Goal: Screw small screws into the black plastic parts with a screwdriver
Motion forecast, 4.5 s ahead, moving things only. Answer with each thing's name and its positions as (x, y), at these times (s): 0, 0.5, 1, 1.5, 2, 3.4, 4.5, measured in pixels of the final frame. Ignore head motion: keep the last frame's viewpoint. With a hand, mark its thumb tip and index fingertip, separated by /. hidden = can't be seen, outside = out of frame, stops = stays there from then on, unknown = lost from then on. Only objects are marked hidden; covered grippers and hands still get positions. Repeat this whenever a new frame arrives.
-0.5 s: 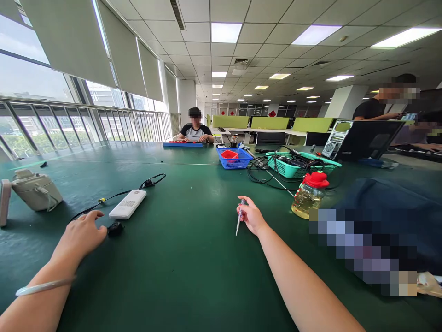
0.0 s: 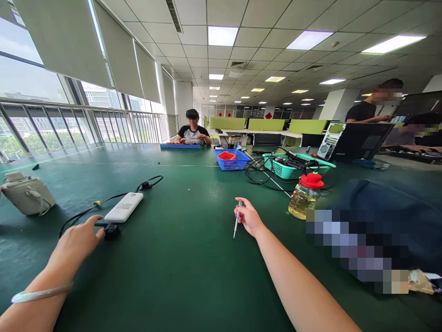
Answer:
small screwdriver with clear handle: (237, 219) (237, 219) (236, 220) (236, 220) (236, 220) (240, 211) (234, 207)
larger black plastic part: (112, 231) (117, 226) (116, 226) (118, 226) hidden (218, 220) (215, 220)
left hand: (103, 226)/(98, 217) (120, 228)/(117, 218) (118, 226)/(116, 220) (118, 224)/(116, 216) unknown
right hand: (236, 207)/(236, 200) (236, 207)/(236, 200) (236, 209)/(235, 201) (234, 209)/(234, 201) (235, 209)/(234, 201) (241, 202)/(243, 203) (232, 206)/(232, 208)

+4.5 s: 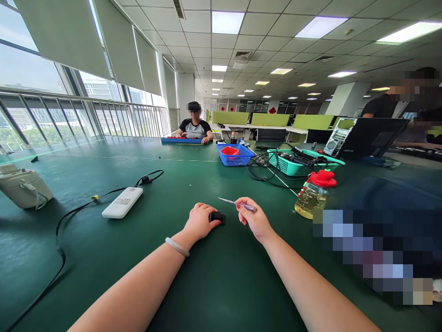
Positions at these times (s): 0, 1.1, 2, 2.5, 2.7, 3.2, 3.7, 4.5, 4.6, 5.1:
small screwdriver with clear handle: (239, 205) (235, 222) (216, 245) (216, 243) (220, 238) (217, 242) (216, 242) (221, 241) stops
right hand: (236, 204)/(237, 206) (227, 217)/(231, 230) (212, 246)/(216, 248) (212, 243)/(216, 243) (214, 238)/(217, 239) (205, 250)/(214, 242) (206, 250)/(214, 241) (214, 236)/(218, 241) stops

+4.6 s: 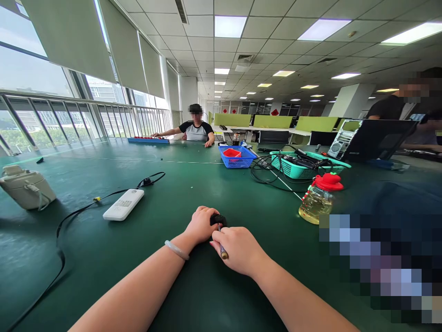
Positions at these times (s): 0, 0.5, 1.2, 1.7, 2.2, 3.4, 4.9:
small screwdriver with clear handle: (222, 244) (223, 243) (222, 245) (223, 238) (226, 237) stops
right hand: (215, 241)/(219, 247) (216, 240)/(221, 247) (217, 242)/(221, 248) (217, 234)/(220, 239) (223, 232)/(223, 238) stops

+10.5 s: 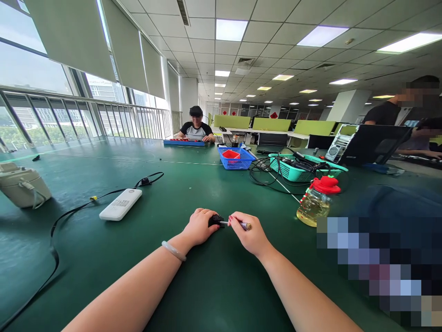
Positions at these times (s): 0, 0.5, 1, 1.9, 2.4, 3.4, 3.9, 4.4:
small screwdriver with clear handle: (236, 223) (236, 226) (229, 237) (236, 222) (233, 226) (234, 226) (252, 206) (240, 216)
right hand: (230, 217)/(230, 229) (229, 219)/(230, 232) (222, 232)/(223, 239) (231, 214)/(230, 224) (226, 220)/(227, 232) (228, 220)/(228, 232) (244, 203)/(246, 202) (236, 208)/(235, 217)

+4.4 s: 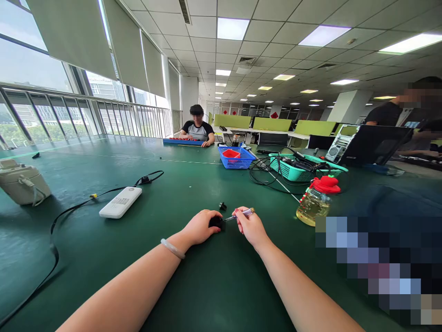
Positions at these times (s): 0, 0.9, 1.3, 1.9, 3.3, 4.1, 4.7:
small screwdriver with clear handle: (240, 215) (238, 216) (237, 217) (231, 221) (242, 207) (239, 210) (244, 213)
larger black plastic part: (217, 223) (217, 223) (217, 222) (216, 222) (218, 222) (209, 217) (218, 223)
small black plastic insert: (222, 206) (222, 206) (222, 206) (222, 206) (222, 206) (216, 219) hidden
left hand: (218, 230)/(222, 218) (218, 230)/(222, 216) (218, 230)/(223, 217) (220, 230)/(223, 219) (208, 215)/(211, 214) (211, 222)/(215, 207) (222, 226)/(221, 220)
right hand: (235, 206)/(234, 215) (232, 211)/(233, 222) (235, 213)/(233, 220) (225, 220)/(228, 223) (239, 208)/(237, 206) (241, 206)/(237, 207) (249, 204)/(246, 208)

